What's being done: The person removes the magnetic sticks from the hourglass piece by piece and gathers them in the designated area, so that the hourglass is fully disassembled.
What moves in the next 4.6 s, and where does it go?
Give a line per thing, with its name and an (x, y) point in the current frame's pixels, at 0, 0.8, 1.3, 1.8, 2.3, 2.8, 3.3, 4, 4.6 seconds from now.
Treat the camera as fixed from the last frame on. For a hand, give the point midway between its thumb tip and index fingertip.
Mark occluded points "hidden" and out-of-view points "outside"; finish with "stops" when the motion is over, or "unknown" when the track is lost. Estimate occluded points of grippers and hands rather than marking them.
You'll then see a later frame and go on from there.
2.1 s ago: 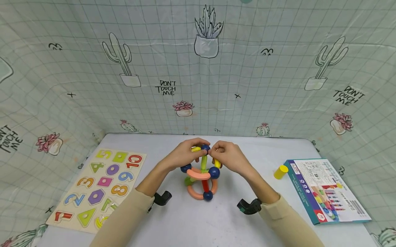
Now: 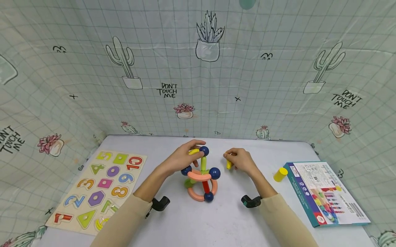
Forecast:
dark blue magnetic ball: (204, 151) (204, 151) (206, 154) (207, 154) (208, 154) (208, 154) (208, 154) (210, 153) (222, 145)
right hand: (225, 154) (227, 156) (224, 155) (205, 154) (205, 155) (205, 156) (206, 156) (208, 154) (222, 144)

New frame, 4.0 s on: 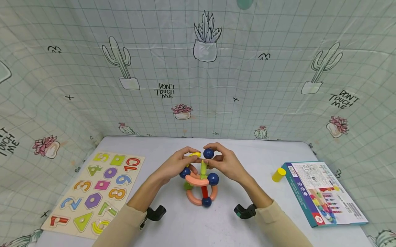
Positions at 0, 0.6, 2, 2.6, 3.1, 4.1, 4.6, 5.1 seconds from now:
dark blue magnetic ball: (209, 154) (221, 145) (230, 146) stops
short green magnetic stick: (204, 168) (202, 168) (203, 167) (203, 167) (202, 167) (207, 163) (223, 172) (234, 187)
right hand: (206, 154) (220, 145) (231, 145) (212, 151) (200, 166) (206, 163) (222, 168) (232, 180)

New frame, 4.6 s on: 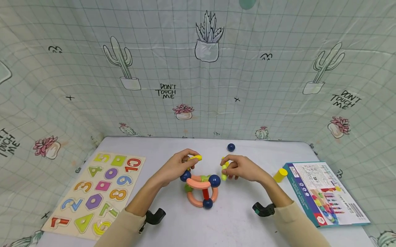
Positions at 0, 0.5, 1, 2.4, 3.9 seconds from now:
short green magnetic stick: (225, 172) (235, 187) (238, 190) stops
yellow curved magnetic stick: (196, 158) (196, 158) (196, 158) (196, 157) (203, 171)
dark blue magnetic ball: (185, 176) (185, 176) (186, 176) (188, 172) (190, 160)
pink curved magnetic stick: (198, 185) (198, 185) (198, 185) (198, 182) (184, 174)
right hand: (223, 168) (233, 181) (236, 183) (202, 154) (199, 161)

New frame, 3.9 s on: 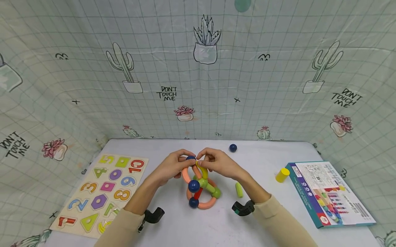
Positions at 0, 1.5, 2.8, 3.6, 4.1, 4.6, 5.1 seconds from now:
yellow curved magnetic stick: (204, 170) (224, 158) (232, 164) stops
dark blue magnetic ball: (191, 160) (191, 162) (193, 162) (192, 163) (197, 160) stops
pink curved magnetic stick: (185, 174) (184, 177) (186, 177) (186, 179) (184, 174) (187, 164) (187, 164)
right hand: (200, 161) (220, 149) (233, 158) (193, 163) (197, 161) stops

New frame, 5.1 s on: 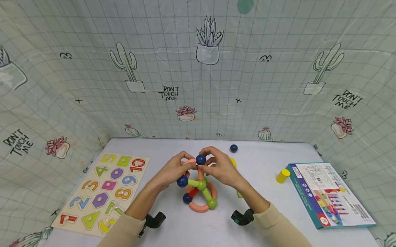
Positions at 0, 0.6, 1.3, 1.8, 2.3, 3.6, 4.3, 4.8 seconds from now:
dark blue magnetic ball: (200, 160) (203, 158) (206, 156) (239, 146) (242, 148) stops
right hand: (200, 161) (203, 158) (207, 156) (239, 144) (243, 147) (243, 142) (200, 165) (196, 162)

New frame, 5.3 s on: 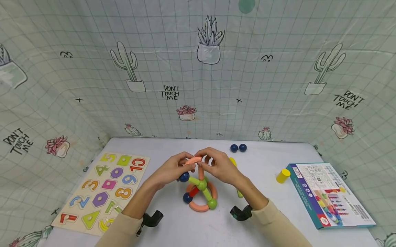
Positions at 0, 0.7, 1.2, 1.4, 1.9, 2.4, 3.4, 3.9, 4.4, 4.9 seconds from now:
short pink magnetic stick: (201, 173) (202, 172) (205, 167) (210, 165) (238, 173) (247, 186) (245, 190) stops
right hand: (198, 161) (199, 171) (203, 167) (209, 164) (235, 170) (244, 182) (244, 184) (243, 182) (210, 159) (202, 156)

